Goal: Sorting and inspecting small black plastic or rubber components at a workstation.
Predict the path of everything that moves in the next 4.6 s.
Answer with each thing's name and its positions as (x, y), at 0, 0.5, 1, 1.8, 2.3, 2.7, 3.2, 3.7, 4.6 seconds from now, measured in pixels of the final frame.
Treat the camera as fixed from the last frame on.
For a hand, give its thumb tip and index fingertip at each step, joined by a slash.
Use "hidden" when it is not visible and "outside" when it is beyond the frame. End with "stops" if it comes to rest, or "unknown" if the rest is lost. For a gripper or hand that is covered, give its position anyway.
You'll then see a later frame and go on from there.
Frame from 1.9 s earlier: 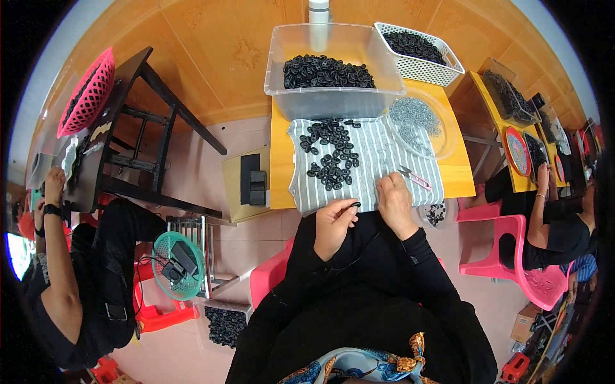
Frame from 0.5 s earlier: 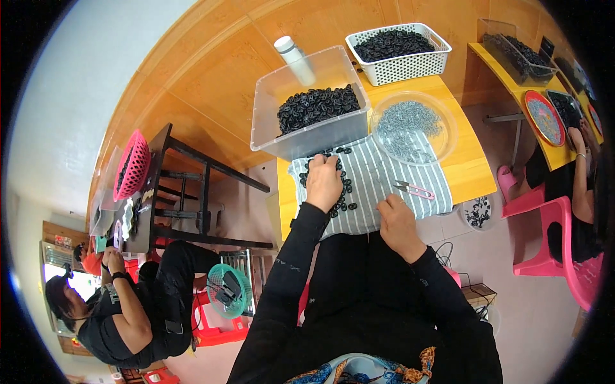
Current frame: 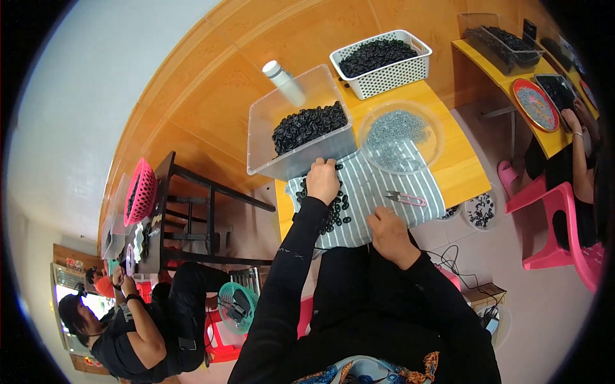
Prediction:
black oval plastic piece: hidden hidden hidden (357, 226) (357, 240) (358, 239) (359, 243) stops
left hand: (332, 171)/(332, 166) (326, 176)/(329, 172) (329, 179)/(333, 177) (355, 228)/(357, 225) (356, 240)/(359, 238) (357, 244)/(361, 234) (362, 252)/(357, 228) stops
right hand: (376, 228)/(375, 225) (376, 229)/(375, 226) (373, 232)/(371, 229) (371, 226)/(369, 223) (368, 231)/(363, 231) (368, 233)/(363, 232) (365, 241)/(359, 235) (367, 242)/(361, 239) (366, 246)/(360, 244)

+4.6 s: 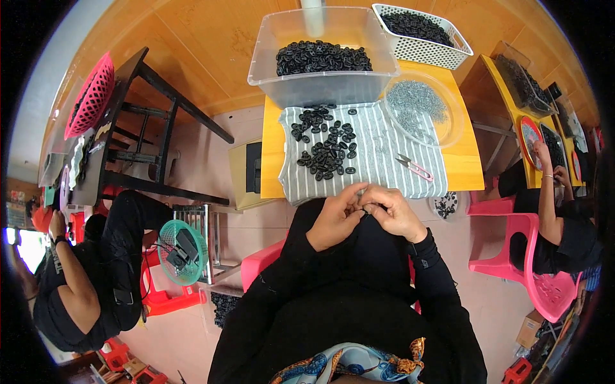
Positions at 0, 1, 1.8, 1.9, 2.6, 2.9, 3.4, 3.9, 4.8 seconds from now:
black oval plastic piece: (362, 205) (360, 195) (346, 200) (346, 202) (353, 214) (361, 211) (371, 211) (369, 216) (374, 225)
left hand: (363, 213)/(366, 183) (356, 202)/(356, 182) (341, 202)/(341, 185) (342, 203)/(342, 186) (348, 215)/(349, 198) (355, 212)/(357, 193) (367, 218)/(372, 201) (365, 220)/(371, 208) (368, 231)/(374, 215)
right hand: (369, 206)/(365, 202) (366, 197)/(364, 189) (377, 176)/(371, 170) (378, 177)/(372, 172) (391, 173)/(387, 170) (390, 180)/(387, 179) (379, 206)/(377, 204) (374, 214)/(373, 211) (376, 233)/(379, 221)

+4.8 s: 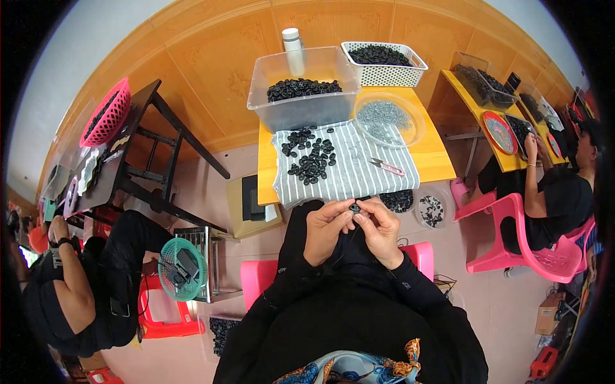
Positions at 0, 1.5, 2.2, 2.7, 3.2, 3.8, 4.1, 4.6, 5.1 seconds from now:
black oval plastic piece: hidden hidden hidden hidden hidden hidden hidden (337, 184) (322, 201)
left hand: (350, 215)/(353, 200) (338, 203)/(342, 196) (329, 200)/(333, 194) (330, 205)/(333, 201) (331, 209)/(334, 204) (332, 211)/(336, 205) (332, 212)/(335, 205) (330, 208)/(334, 202) (322, 204)/(326, 201)
right hand: (358, 216)/(358, 203) (413, 173)/(409, 167) (346, 164)/(336, 155) (352, 169)/(340, 159) (327, 172)/(319, 165) (341, 166)/(333, 162) (340, 173)/(331, 167) (341, 183)/(337, 180) (326, 199)/(325, 194)

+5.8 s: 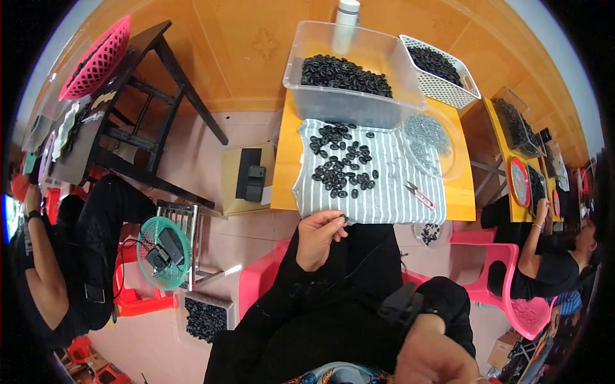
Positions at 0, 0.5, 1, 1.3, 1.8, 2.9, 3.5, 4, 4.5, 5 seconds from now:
left hand: (340, 219)/(343, 212) (341, 221)/(343, 212) (346, 227)/(348, 216) (345, 226)/(349, 216) (347, 228)/(350, 219) (348, 226)/(351, 222) (350, 226)/(352, 222) (348, 225)/(351, 222) (348, 224)/(350, 217) (350, 226)/(353, 223)
right hand: outside (375, 276)/(373, 269) (398, 183)/(398, 178) (404, 185)/(402, 183) (391, 184)/(393, 183) (361, 220)/(358, 217) (358, 220)/(356, 218) (356, 220)/(354, 219) (374, 215)/(372, 209) (372, 184)/(373, 183)

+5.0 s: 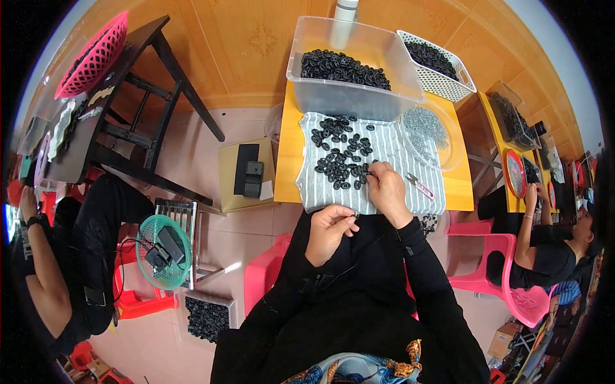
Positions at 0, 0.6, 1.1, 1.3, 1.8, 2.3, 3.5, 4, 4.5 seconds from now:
black oval plastic piece: (370, 173) (377, 190) (368, 190) (365, 206) (357, 213) (358, 214) (357, 218) hidden hidden
left hand: (352, 218)/(354, 214) (352, 219)/(355, 215) (350, 218)/(353, 211) (351, 221)/(355, 207) (351, 221)/(355, 208) (352, 220)/(355, 208) (351, 221)/(353, 210) (352, 223)/(356, 214) (452, 254)/(461, 236)
right hand: (371, 176)/(373, 175) (388, 192)/(391, 192) (374, 197)/(369, 187) (371, 206)/(367, 198) (363, 214)/(361, 211) (360, 223)/(359, 211) (365, 222)/(360, 216) (477, 105)/(475, 101) (449, 128)/(446, 130)

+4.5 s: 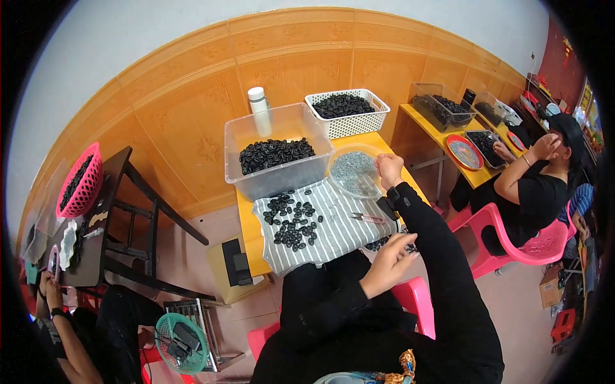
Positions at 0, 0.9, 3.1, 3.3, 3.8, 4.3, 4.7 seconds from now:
black oval plastic piece: hidden hidden (330, 243) (329, 250) (324, 259) (326, 262) (328, 262)
left hand: (414, 256)/(415, 238) (413, 235)/(410, 237) (324, 255)/(325, 252) (326, 252)/(327, 246) (322, 261)/(323, 254) stops
right hand: (377, 156)/(375, 159) (398, 166)/(396, 163) (336, 247)/(336, 245) (334, 250)/(333, 249) (341, 215)/(341, 215) (344, 214)/(343, 212) (337, 250)/(334, 249)

